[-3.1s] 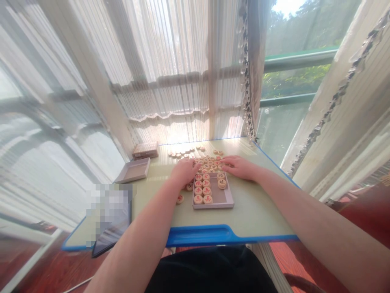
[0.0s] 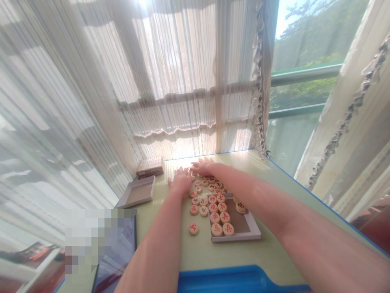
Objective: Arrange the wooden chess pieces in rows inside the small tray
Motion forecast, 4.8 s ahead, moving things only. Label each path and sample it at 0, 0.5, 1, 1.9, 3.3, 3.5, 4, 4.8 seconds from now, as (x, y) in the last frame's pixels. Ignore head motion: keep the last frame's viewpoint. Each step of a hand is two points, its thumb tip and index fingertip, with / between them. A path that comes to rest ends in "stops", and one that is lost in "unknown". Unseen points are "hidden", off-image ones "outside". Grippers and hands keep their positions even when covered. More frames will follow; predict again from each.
left hand: (190, 170)/(187, 166) (181, 169)/(177, 165) (185, 165)/(185, 166) (179, 170)/(182, 169) (198, 177)/(196, 178) (197, 178)/(194, 183) (193, 180)/(194, 175) (202, 185)/(198, 186)
right hand: (189, 169)/(191, 163) (182, 171)/(182, 165) (187, 173)/(189, 178) (199, 182)/(191, 178) (252, 162)/(250, 165) (253, 160)/(250, 164) (246, 167)/(244, 172) (203, 174)/(200, 172)

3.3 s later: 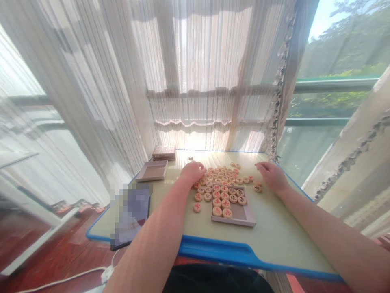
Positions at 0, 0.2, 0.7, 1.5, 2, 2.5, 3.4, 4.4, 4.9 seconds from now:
left hand: (205, 168)/(203, 169) (204, 169)/(200, 173) (200, 170)/(201, 167) (208, 176)/(203, 176) (197, 172)/(203, 170) stops
right hand: (258, 163)/(255, 166) (259, 162)/(256, 166) (251, 167)/(249, 172) (210, 166)/(207, 165) (217, 163)/(216, 162) (217, 164)/(215, 162) (221, 170)/(220, 167) (223, 162)/(217, 160) (223, 165)/(221, 164)

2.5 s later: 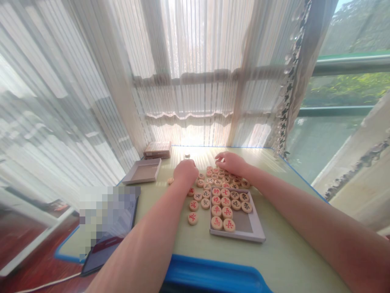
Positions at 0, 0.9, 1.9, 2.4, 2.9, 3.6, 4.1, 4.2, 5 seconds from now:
left hand: (192, 170)/(195, 171) (191, 169)/(193, 169) (192, 169)/(194, 168) (193, 169)/(193, 168) (199, 162)/(192, 154) (205, 168)/(194, 156) (204, 166)/(194, 159) (203, 165)/(194, 160) (203, 166)/(195, 162)
right hand: (217, 162)/(215, 160) (222, 169)/(220, 165) (224, 160)/(217, 158) (224, 163)/(222, 162) stops

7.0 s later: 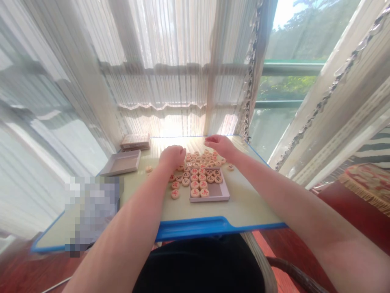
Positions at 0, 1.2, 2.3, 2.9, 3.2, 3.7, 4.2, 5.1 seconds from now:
round wooden chess piece with black character: (210, 178) (210, 178) (213, 181) (220, 186) stops
round wooden chess piece with black character: (209, 173) (209, 173) (209, 173) (209, 173) (209, 173) (213, 173) (216, 172) (219, 178)
right hand: (206, 142)/(206, 140) (221, 189)/(217, 188) (212, 186)/(212, 183) (217, 179)/(219, 177) (216, 177)/(214, 174) (210, 175)/(212, 177) (212, 175)/(212, 174) (221, 166)/(218, 168)

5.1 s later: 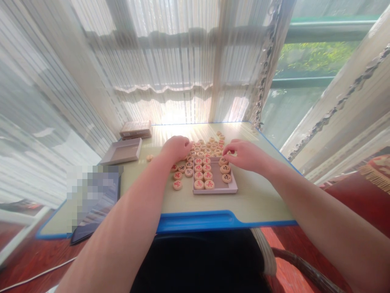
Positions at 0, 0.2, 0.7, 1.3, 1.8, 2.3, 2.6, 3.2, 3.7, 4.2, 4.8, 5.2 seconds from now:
left hand: (193, 143)/(187, 150) (192, 143)/(187, 150) (193, 143)/(187, 150) (192, 144)/(188, 150) (192, 144)/(187, 150) (192, 143)/(187, 150) (194, 144)/(191, 146) (193, 150)/(195, 151) (189, 148)/(197, 150) (187, 145)/(191, 145) stops
right hand: (227, 155)/(225, 158) (227, 157)/(224, 159) (227, 158)/(222, 159) (227, 168)/(223, 169) (228, 169)/(222, 169) (232, 148)/(227, 142) (233, 152)/(229, 149) stops

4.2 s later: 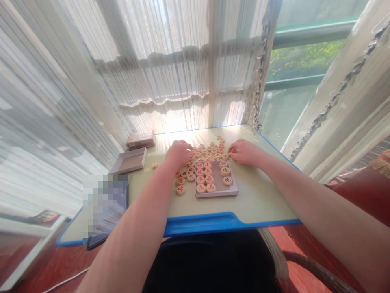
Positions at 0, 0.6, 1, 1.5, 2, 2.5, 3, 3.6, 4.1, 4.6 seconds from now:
left hand: (188, 151)/(193, 151) (191, 152)/(194, 154) (191, 152)/(194, 153) (192, 152)/(194, 155) (192, 153)/(195, 155) (193, 154)/(195, 155) (193, 155)/(195, 156) (194, 155)/(195, 155) (179, 153)/(184, 149) (179, 156)/(180, 155)
right hand: (231, 155)/(229, 152) (232, 155)/(229, 152) (232, 154)/(229, 152) (232, 154)/(229, 152) (231, 155)/(229, 152) (230, 155)/(230, 153) (231, 154)/(229, 152) (230, 155)/(229, 153) (230, 153)/(229, 151) (226, 149)/(226, 142)

